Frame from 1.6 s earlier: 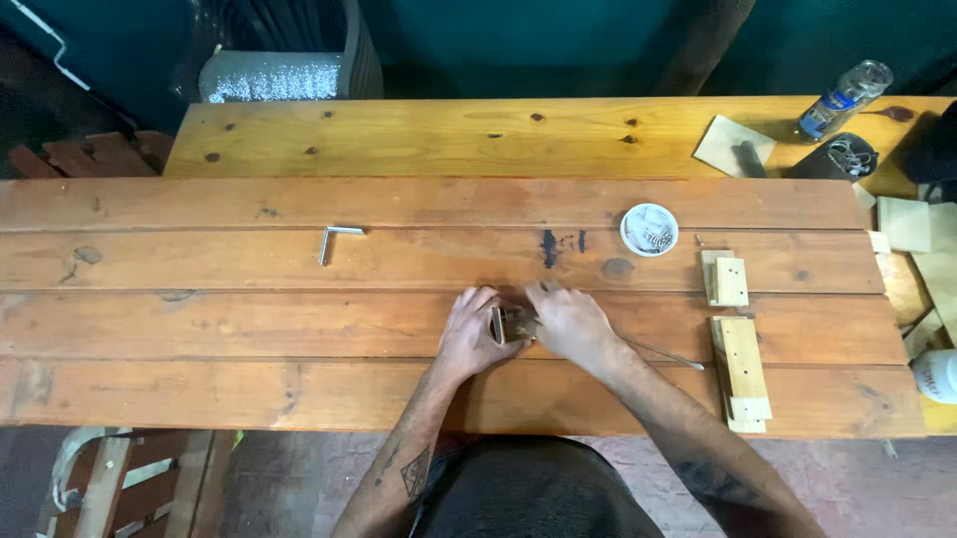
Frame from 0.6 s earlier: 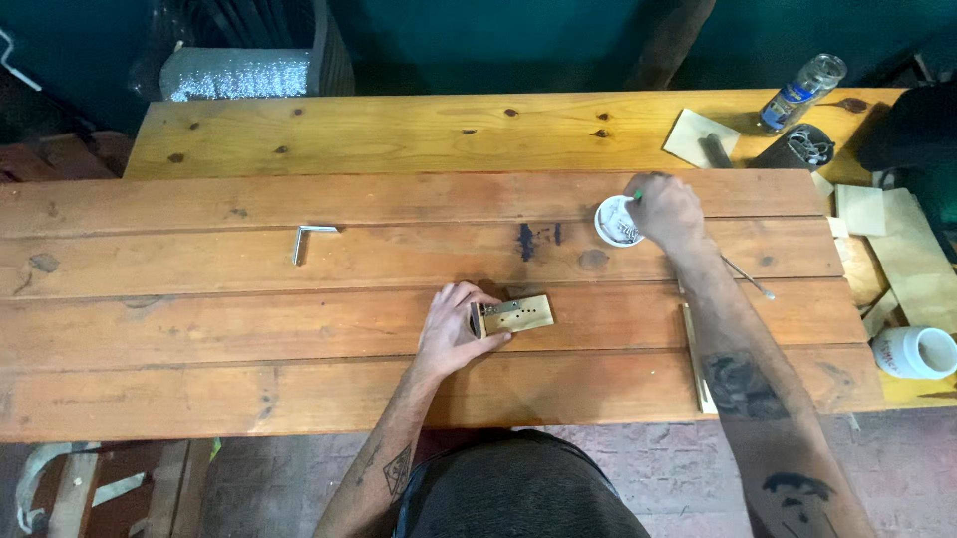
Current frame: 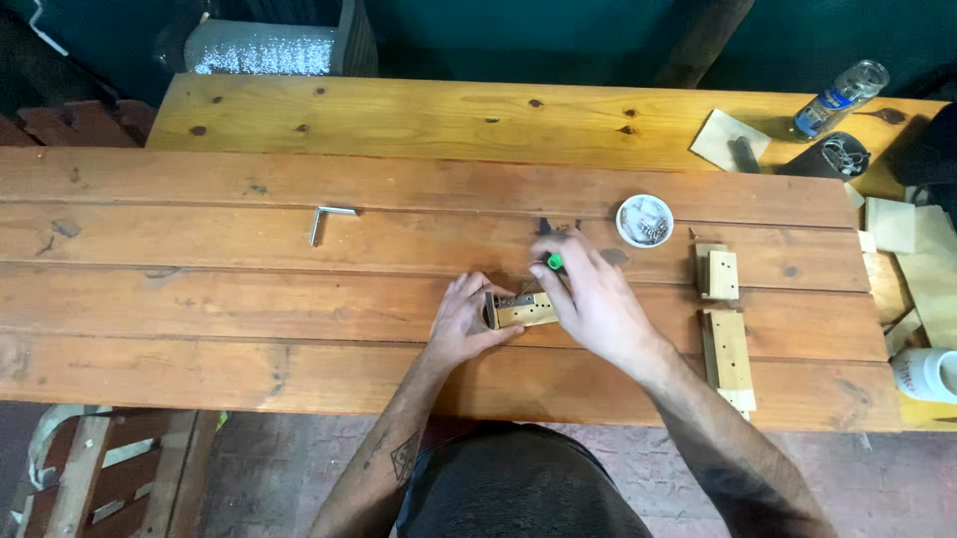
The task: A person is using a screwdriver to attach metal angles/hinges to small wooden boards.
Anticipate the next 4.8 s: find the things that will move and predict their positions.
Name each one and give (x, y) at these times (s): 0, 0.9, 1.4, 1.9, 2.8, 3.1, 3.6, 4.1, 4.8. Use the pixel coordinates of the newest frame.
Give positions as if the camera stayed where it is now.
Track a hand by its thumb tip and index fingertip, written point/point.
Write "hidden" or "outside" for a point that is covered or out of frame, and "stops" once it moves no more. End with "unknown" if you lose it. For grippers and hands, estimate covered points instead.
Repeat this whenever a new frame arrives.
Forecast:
screwdriver with green and black handle: (550, 265) (553, 272) (556, 270) (548, 280) (536, 277) (531, 286) (534, 292) (532, 302) (539, 287)
right hand: (540, 270)/(536, 252) (532, 279)/(545, 249) (543, 281)/(556, 256) (543, 286)/(551, 267) (530, 278)/(532, 262) (542, 282)/(524, 269) (544, 290)/(530, 274) (533, 302)/(523, 286) (546, 291)/(538, 264)

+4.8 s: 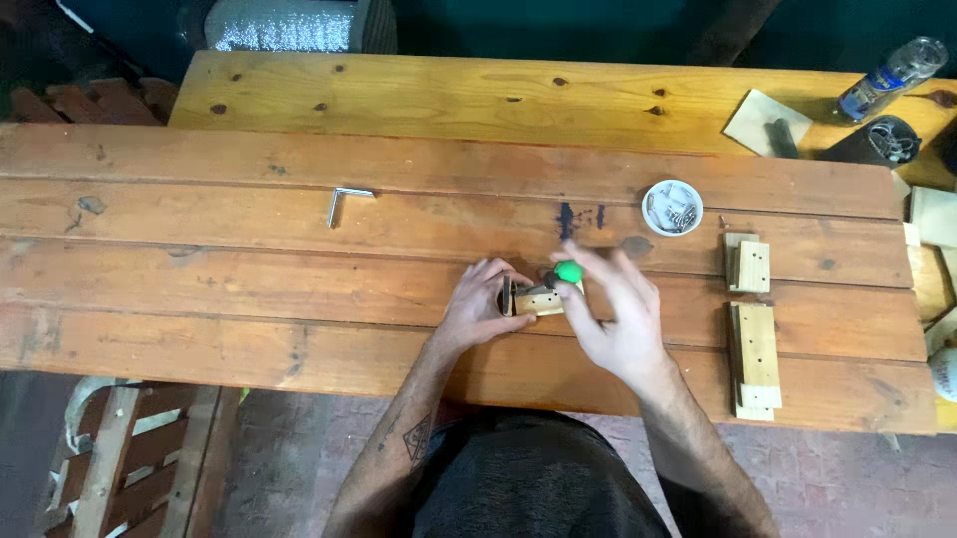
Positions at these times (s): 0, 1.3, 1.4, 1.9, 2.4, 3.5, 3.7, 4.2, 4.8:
screwdriver with green and black handle: (556, 276) (561, 272) (570, 276) (603, 332) (605, 327) (638, 335) (666, 371) (699, 327) (703, 337)
small wooden board with many holes: (543, 300) (543, 300) (547, 301) (530, 301) (529, 300) (544, 298) (573, 304) (684, 307) (681, 316)
small wooden board with bracket attached: (507, 296) (503, 295) (505, 297) (506, 299) (507, 298) (468, 248) (470, 254) stops
metal angle bracket: (520, 290) (521, 291) (522, 291) (517, 292) (518, 293) (496, 274) (498, 284) stops
left hand: (532, 322)/(529, 287) (531, 325)/(529, 289) (531, 324)/(530, 289) (527, 323)/(519, 286) (526, 324)/(516, 287) (498, 271)/(495, 243) (496, 274)/(500, 252) (498, 274)/(507, 263) (499, 277)/(506, 254)
right hand: (563, 281)/(556, 253) (580, 269)/(559, 234) (603, 270)/(572, 234) (544, 312)/(535, 279) (540, 304)/(541, 292) (557, 313)/(551, 293) (581, 326)/(588, 306) (675, 329)/(700, 318) (664, 339)/(701, 324)

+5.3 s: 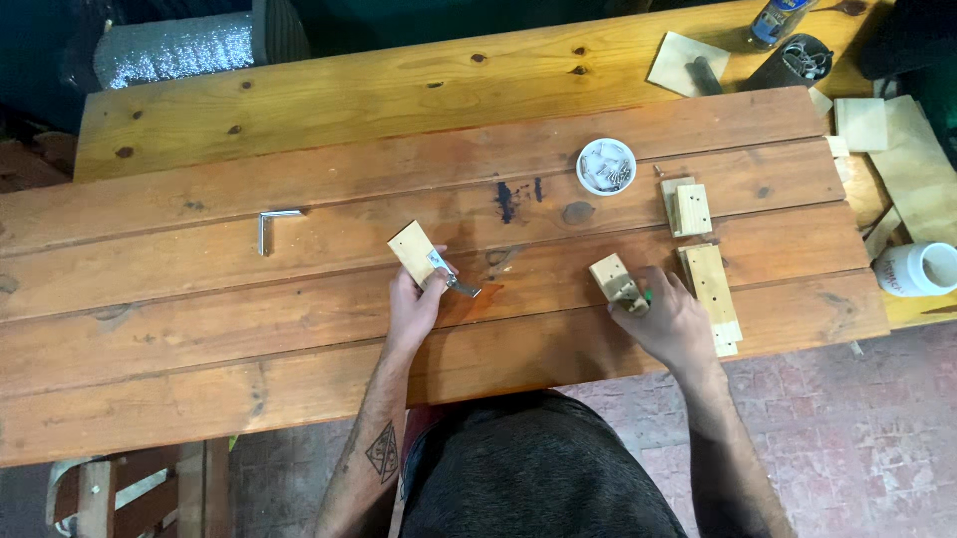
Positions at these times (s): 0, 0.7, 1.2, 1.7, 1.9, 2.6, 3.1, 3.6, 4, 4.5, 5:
screwdriver with green and black handle: (650, 299) (697, 355) (697, 351) (706, 349) (705, 353) (677, 342) (654, 291) (693, 324) (722, 361) (741, 380) (715, 375)
small wooden board with many holes: (618, 284) (618, 286) (616, 288) (628, 279) (628, 276) (643, 279) (616, 276) (612, 296) (633, 300) (653, 300) (650, 299)
right hand: (606, 308)/(637, 281) (614, 311)/(631, 285) (604, 305)/(619, 266) (625, 317)/(615, 276) (614, 300)/(629, 270) (665, 289)/(634, 260) (614, 301)/(628, 260) (630, 300)/(621, 266) (622, 316)/(655, 305) (642, 322)/(678, 304) (640, 324)/(659, 305)

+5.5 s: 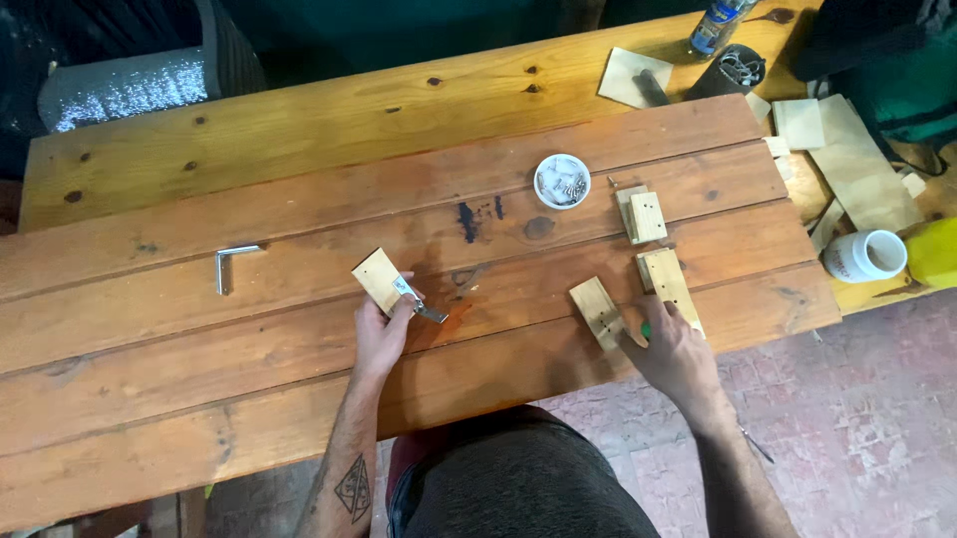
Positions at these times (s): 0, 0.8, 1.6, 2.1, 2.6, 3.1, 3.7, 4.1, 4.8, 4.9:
screwdriver with green and black handle: (703, 389) (649, 345) (651, 428) (662, 410) (718, 388) (756, 361) (741, 337) (716, 346) (727, 360) (728, 360)
small wooden board with bracket attached: (381, 281) (388, 281) (397, 290) (398, 298) (408, 280) (360, 267) (371, 299) (381, 293) (393, 294) (393, 294)
metal angle bracket: (417, 305) (420, 310) (420, 323) (421, 331) (434, 307) (399, 284) (411, 315) (416, 315) (425, 317) (425, 318)
wooden board with a few holes: (668, 284) (668, 284) (668, 284) (668, 284) (689, 284) (699, 295) (702, 279) (694, 274) (670, 281) (666, 278)
left hand: (412, 297)/(413, 275) (413, 303)/(419, 282) (415, 314)/(422, 296) (415, 313)/(424, 317) (430, 299)/(433, 287) (396, 276)/(395, 266) (405, 309)/(409, 304) (407, 304)/(413, 295) (419, 309)/(421, 295) (417, 308)/(421, 299)
right hand: (620, 341)/(636, 312) (626, 335)/(631, 319) (594, 352)/(623, 335) (604, 334)/(635, 302) (639, 314)/(658, 305) (668, 307)/(685, 290) (714, 289)/(700, 259) (716, 285)/(692, 263) (656, 312)/(686, 274) (656, 313)/(683, 273)

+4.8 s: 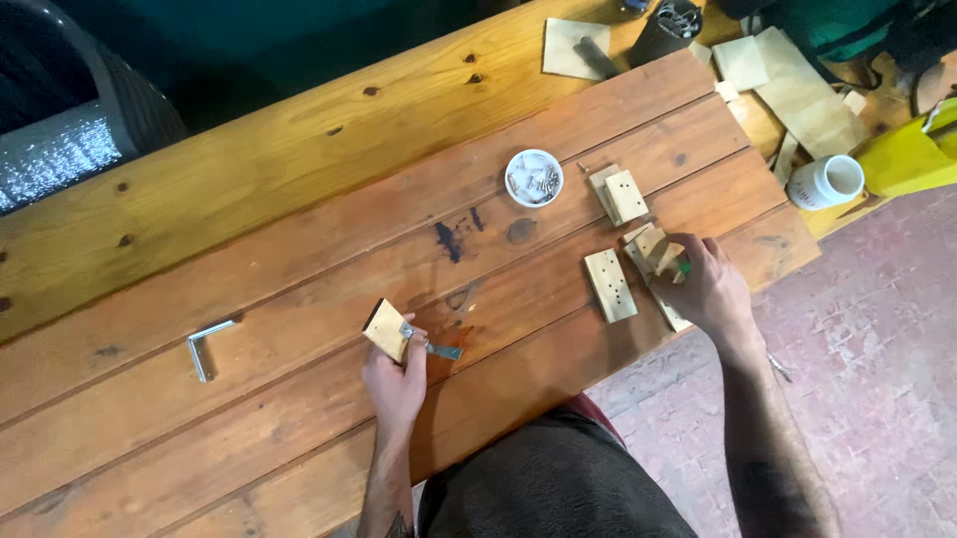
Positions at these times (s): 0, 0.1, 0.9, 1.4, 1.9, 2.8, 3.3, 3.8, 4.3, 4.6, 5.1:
screwdriver with green and black handle: (728, 315) (729, 316) (746, 315) (733, 321) (704, 324) (524, 316) (429, 321) (424, 326) (412, 327) (417, 327) (408, 321)
small wooden board with bracket attached: (389, 330) (389, 330) (391, 332) (391, 331) (392, 321) (426, 329) (424, 314) stops
wooden board with a few holes: (662, 254) (658, 252) (678, 243) (655, 251) (642, 250) (651, 267) stops
left hand: (419, 339)/(418, 324) (418, 338)/(419, 328) (418, 342)/(416, 324) (418, 341)/(416, 325) (421, 335)/(410, 324) (414, 370)/(403, 342) (424, 342)/(414, 333) stops
right hand: (651, 283)/(671, 239) (652, 284)/(668, 239) (662, 265)/(688, 229) (640, 279)/(671, 237) (609, 276)/(625, 256) (448, 336)/(434, 308) (429, 302)/(420, 300) (418, 309)/(412, 303) (403, 333)/(404, 299) (410, 329)/(419, 315) (398, 329)/(397, 309)

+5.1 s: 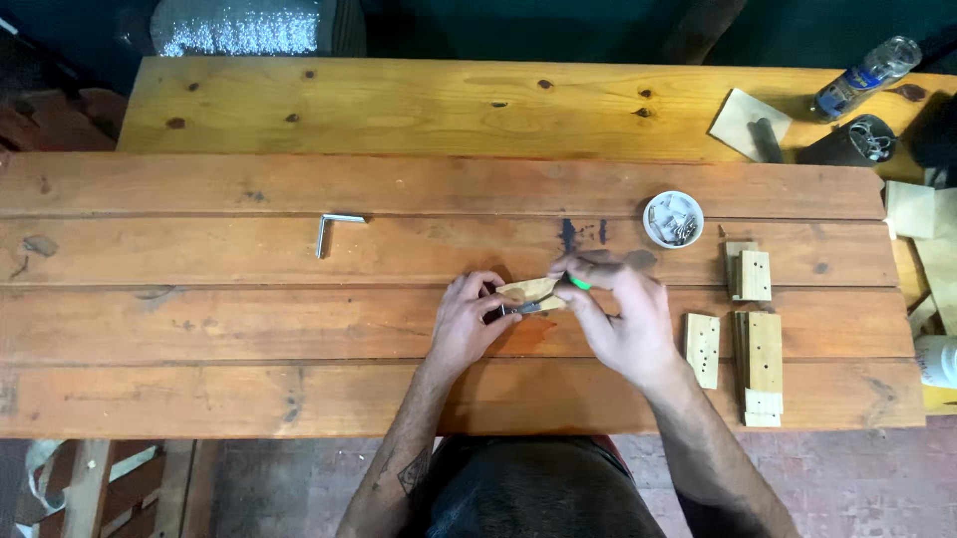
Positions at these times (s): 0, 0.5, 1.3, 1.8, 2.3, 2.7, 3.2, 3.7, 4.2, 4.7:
screwdriver with green and black handle: (568, 282) (577, 287) (575, 293) (573, 292) (575, 293) (570, 282) (627, 329) (612, 340) (707, 213) (585, 272)
right hand: (554, 286)/(564, 267) (572, 280)/(574, 265) (575, 298)/(583, 261) (583, 295)/(569, 269) (590, 296)/(571, 259) (585, 287)/(570, 252) (544, 295)/(545, 282) (539, 308)/(537, 300) (681, 212)/(682, 205) (572, 278)/(566, 256)

